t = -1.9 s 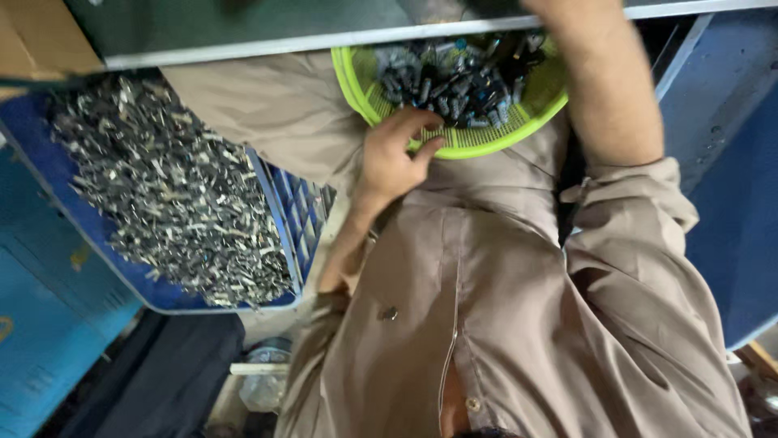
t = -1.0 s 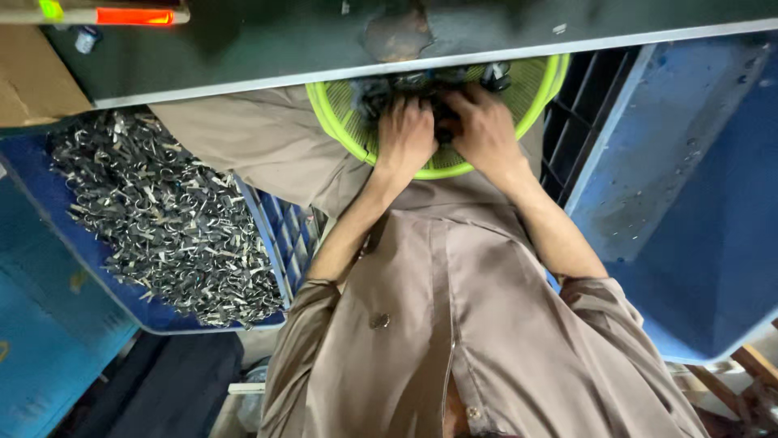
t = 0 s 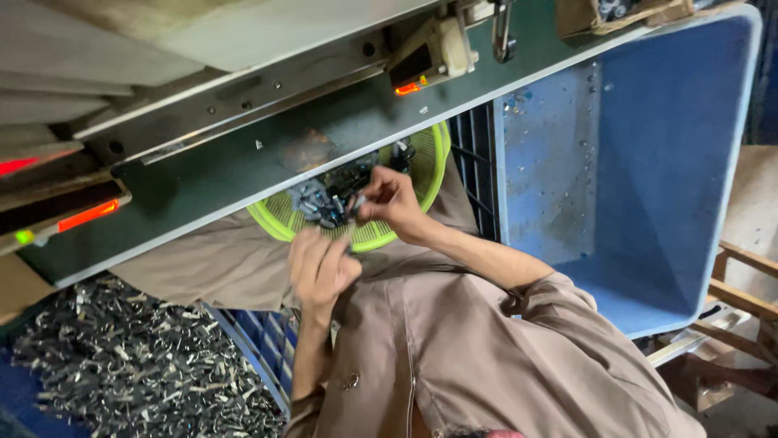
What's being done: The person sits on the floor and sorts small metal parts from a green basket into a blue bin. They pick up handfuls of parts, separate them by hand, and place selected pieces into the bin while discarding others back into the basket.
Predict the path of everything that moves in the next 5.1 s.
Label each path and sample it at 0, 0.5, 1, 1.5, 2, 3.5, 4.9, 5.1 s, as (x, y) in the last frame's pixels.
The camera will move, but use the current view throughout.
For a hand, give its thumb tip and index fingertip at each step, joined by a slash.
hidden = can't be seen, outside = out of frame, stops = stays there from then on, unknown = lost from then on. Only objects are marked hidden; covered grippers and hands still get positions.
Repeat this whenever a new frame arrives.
left hand: (335, 243)/(341, 232) (304, 217)/(303, 215) (272, 225)/(279, 227) (259, 218)/(253, 214) (187, 233)/(208, 223) (367, 204)/(348, 198) (322, 238)/(340, 239) (318, 238)/(335, 237)
right hand: (354, 208)/(368, 193) (153, 67)/(77, 27) (210, 119)/(167, 100) (260, 224)/(255, 211) (344, 197)/(328, 171) (380, 192)/(383, 182) (397, 31)/(396, 28) (361, 212)/(360, 184)

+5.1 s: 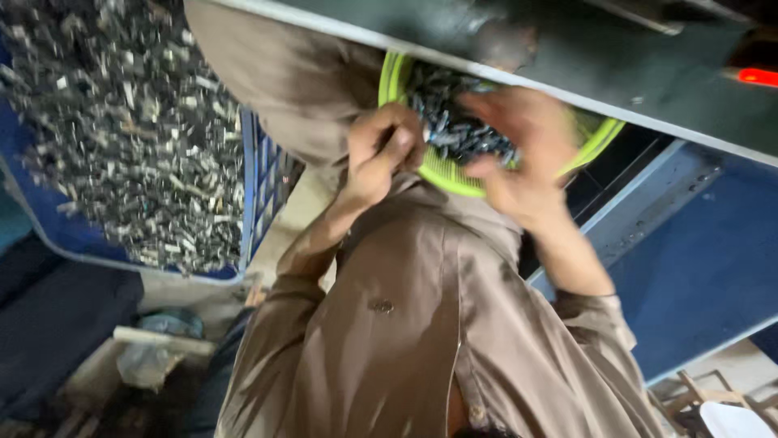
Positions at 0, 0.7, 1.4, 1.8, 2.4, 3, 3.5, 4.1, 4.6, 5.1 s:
grey lock cylinder with blue cap: hidden hidden hidden hidden (418, 95) (391, 79) (389, 77) (439, 57) (526, 109) hidden
left hand: (409, 132)/(416, 142) (436, 174)/(444, 147) (460, 133)/(470, 121) (460, 130)/(468, 104) (355, 101)/(374, 87) (388, 85)/(372, 59) (375, 79)/(347, 71) (373, 81)/(349, 58) (393, 137)/(398, 129) (398, 140)/(400, 134)
right hand: (479, 143)/(498, 116) (483, 127)/(507, 124) unknown

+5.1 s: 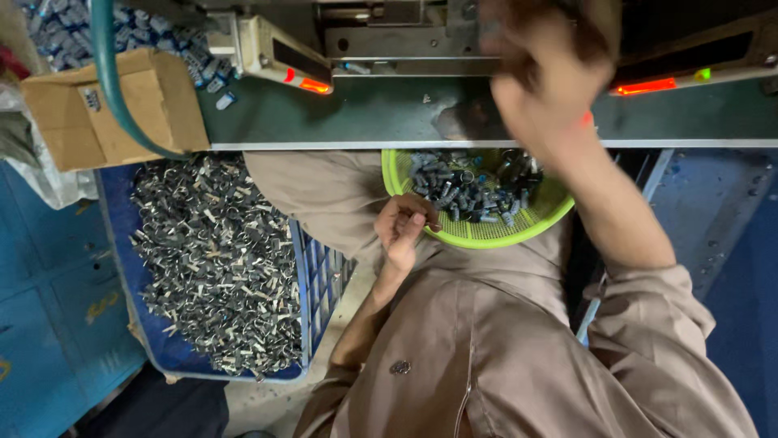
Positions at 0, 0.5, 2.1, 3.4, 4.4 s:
left hand: (419, 216)/(420, 211) (418, 217)/(420, 215) (357, 233)/(385, 215) (439, 215)/(439, 203) (431, 218)/(429, 209)
right hand: (509, 48)/(506, 34) (449, 190)/(450, 171) (542, 107)/(551, 104) (462, 212)/(478, 205) unknown

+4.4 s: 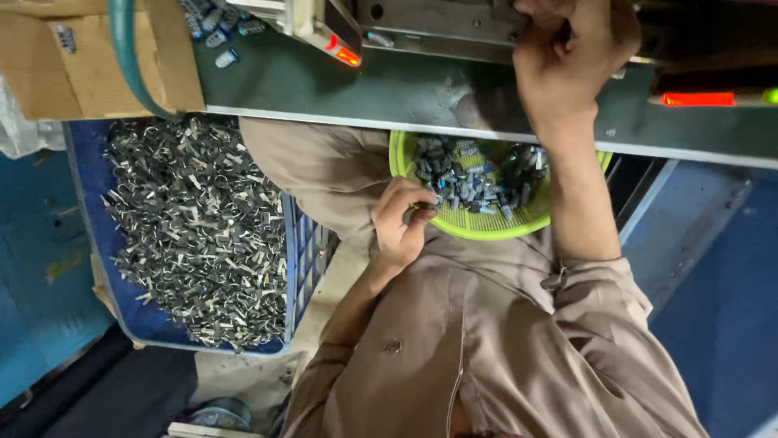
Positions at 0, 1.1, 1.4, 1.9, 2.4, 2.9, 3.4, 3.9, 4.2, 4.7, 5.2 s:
grey lock cylinder with blue cap: hidden (452, 176) (443, 184) (524, 53) hidden hidden hidden hidden hidden hidden hidden
left hand: (430, 205)/(430, 196) (441, 179)/(435, 167) (429, 187)/(427, 179) (433, 208)/(446, 200) (454, 199)/(451, 178) (524, 164)/(525, 132) (501, 186)/(505, 179) (486, 189)/(488, 165) (503, 206)/(507, 161) (500, 189)/(502, 174) (490, 187)/(483, 176)

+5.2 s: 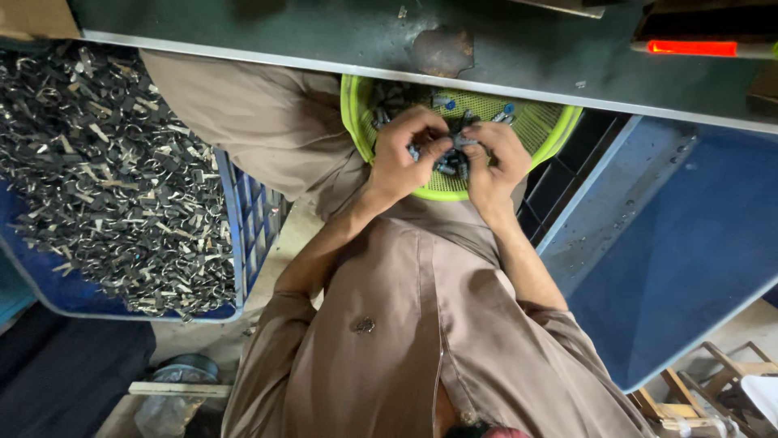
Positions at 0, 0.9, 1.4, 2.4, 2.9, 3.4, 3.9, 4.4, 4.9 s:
grey lock cylinder with blue cap: (463, 141) (484, 50) hidden hidden hidden hidden hidden hidden hidden
left hand: (450, 141)/(442, 128) (415, 134)/(422, 121) (420, 136)/(422, 145) (417, 159)/(413, 147) (416, 159)/(417, 146) (424, 127)/(422, 118) (414, 89)/(425, 79) (421, 140)/(430, 117) (428, 155)/(437, 145)
right hand: (467, 141)/(470, 132) (494, 50)/(519, 52) unknown

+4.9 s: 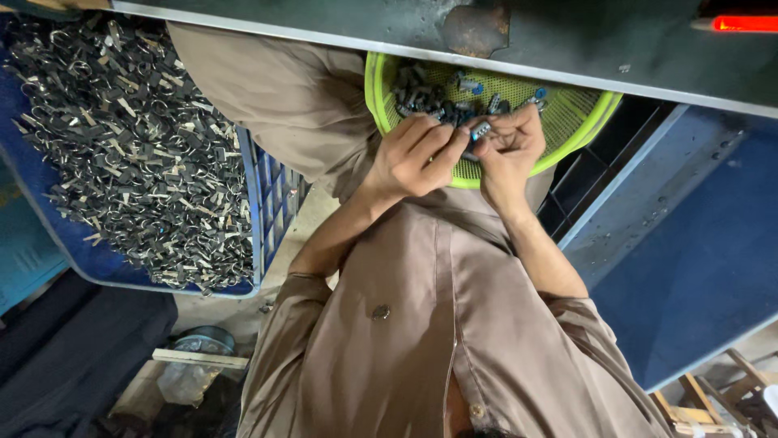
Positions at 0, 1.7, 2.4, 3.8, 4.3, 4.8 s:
left hand: (452, 140)/(461, 130) (538, 122)/(554, 97) (489, 140)/(462, 135) (364, 119)/(378, 142) (462, 118)/(468, 99) (483, 139)/(477, 129)
right hand: (479, 136)/(499, 124) (584, 1)/outside (502, 125)/(505, 119) unknown

